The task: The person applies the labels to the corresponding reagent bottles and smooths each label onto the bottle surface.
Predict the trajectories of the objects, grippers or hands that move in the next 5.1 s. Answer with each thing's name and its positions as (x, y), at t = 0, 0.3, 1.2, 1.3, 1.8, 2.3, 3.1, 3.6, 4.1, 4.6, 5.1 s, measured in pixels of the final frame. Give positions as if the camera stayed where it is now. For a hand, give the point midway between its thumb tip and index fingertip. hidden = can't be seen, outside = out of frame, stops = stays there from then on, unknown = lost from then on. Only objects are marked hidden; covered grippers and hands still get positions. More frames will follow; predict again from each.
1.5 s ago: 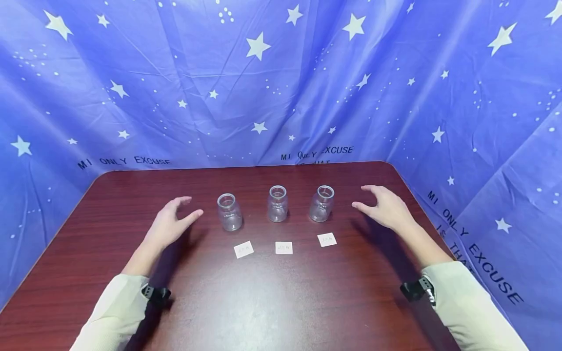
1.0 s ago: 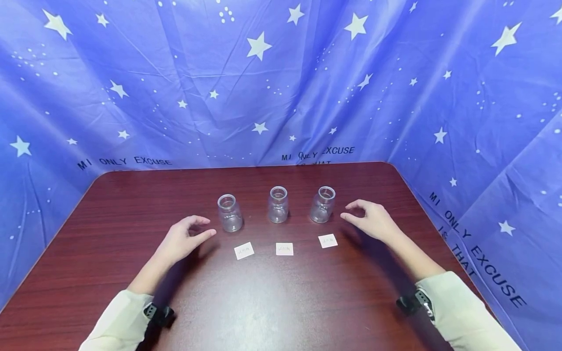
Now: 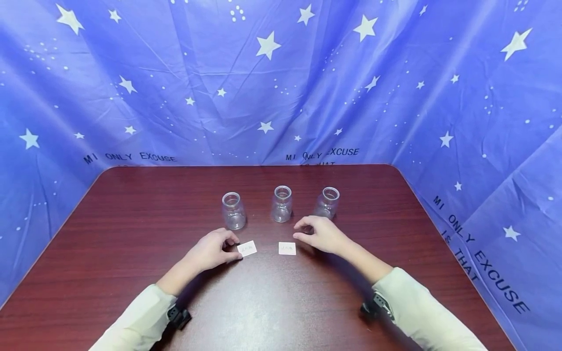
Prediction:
small white sticker label: (247, 249) (247, 249) (247, 249) (247, 248) (247, 247) (251, 242) (253, 240) (252, 237) (252, 237) (254, 242) (256, 241)
left hand: (242, 252) (243, 255) (243, 253) (243, 253) (242, 250) (244, 250) (245, 248) (247, 247) (252, 246) stops
right hand: (299, 234) (283, 237) (255, 249) (254, 249) (255, 248) (260, 246) (262, 244) (261, 240) (258, 245) (259, 245) (263, 244)

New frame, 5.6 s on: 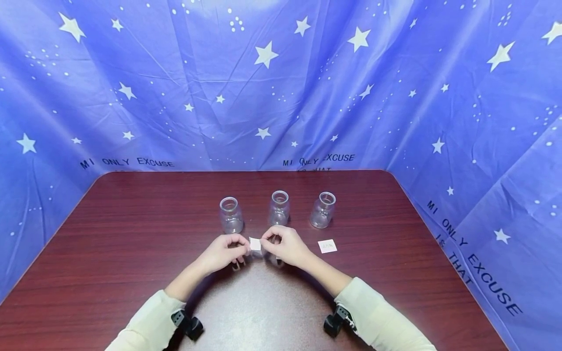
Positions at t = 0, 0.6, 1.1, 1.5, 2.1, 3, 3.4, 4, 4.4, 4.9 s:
small white sticker label: (256, 244) (261, 237) (270, 234) (274, 235) (271, 237) (263, 239) (262, 239) (259, 237) (261, 235) (257, 233)
white label backing paper: hidden (252, 244) (248, 248) (245, 252) (244, 255) stops
left hand: (252, 251) (249, 252) (244, 254) (237, 260) (233, 259) (259, 244) (263, 242) (262, 242) (260, 243) (255, 242)
right hand: (266, 243) (274, 238) (282, 234) (285, 234) (283, 236) (275, 239) (269, 243) (266, 245) (264, 246) (270, 235)

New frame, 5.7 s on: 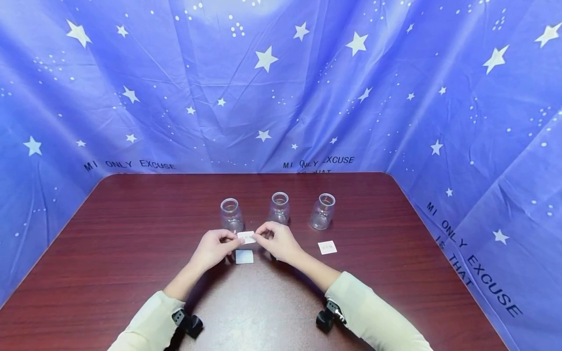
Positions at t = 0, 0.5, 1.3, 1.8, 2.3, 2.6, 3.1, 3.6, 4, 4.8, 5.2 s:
small white sticker label: (247, 237) (238, 236) (233, 231) stops
left hand: (244, 244) (235, 243) (232, 237) (229, 234) (228, 233) (228, 234) (223, 222) stops
right hand: (258, 238) (249, 237) (244, 231) (244, 228) (243, 228) (245, 227) (244, 219) (238, 218) (239, 217) stops

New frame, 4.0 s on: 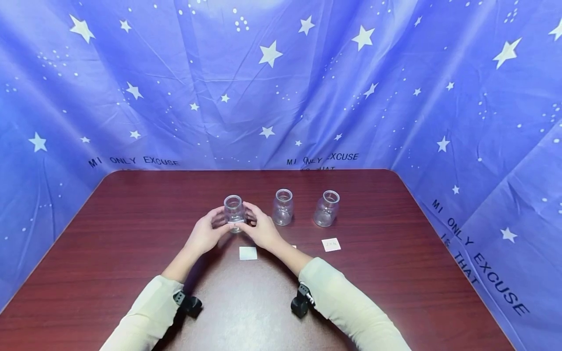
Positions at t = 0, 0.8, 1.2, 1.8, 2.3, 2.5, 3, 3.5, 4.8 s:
left hand: (232, 216) (228, 215) (229, 215) (230, 219) (228, 219) (227, 223) (235, 233) (257, 237) (286, 253)
right hand: (242, 214) (245, 212) (245, 212) (246, 216) (248, 215) (250, 218) (260, 226) (278, 233) (298, 253)

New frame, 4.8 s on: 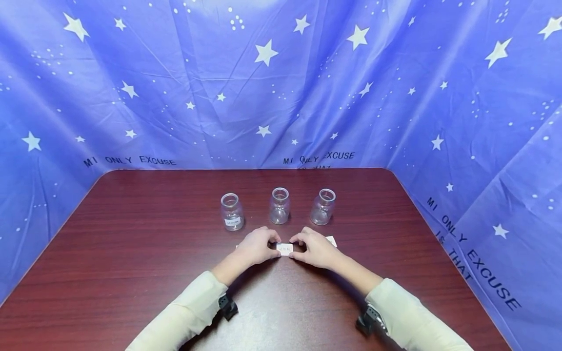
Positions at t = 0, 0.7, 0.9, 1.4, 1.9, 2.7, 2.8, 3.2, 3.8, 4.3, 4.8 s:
small white sticker label: (284, 250) (284, 250) (284, 251) (285, 244) (287, 238) (286, 235) (286, 234) (284, 234) (284, 239) (286, 239) (287, 234)
right hand: (294, 251) (294, 253) (294, 254) (296, 248) (297, 243) (298, 239) (298, 238) (292, 241) (289, 242) (292, 241) (300, 234)

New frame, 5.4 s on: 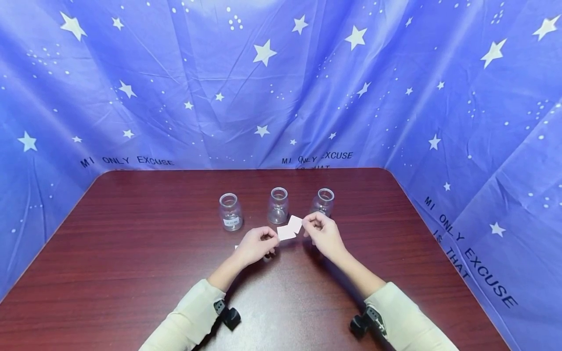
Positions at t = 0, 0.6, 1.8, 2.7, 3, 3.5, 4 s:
white label backing paper: (285, 233) (284, 238) (283, 245) stops
left hand: (281, 243) (282, 245) (278, 252) (286, 237) (286, 235) stops
right hand: (308, 224) (312, 223) (307, 227) (301, 229) (299, 230) (294, 234) (291, 238)

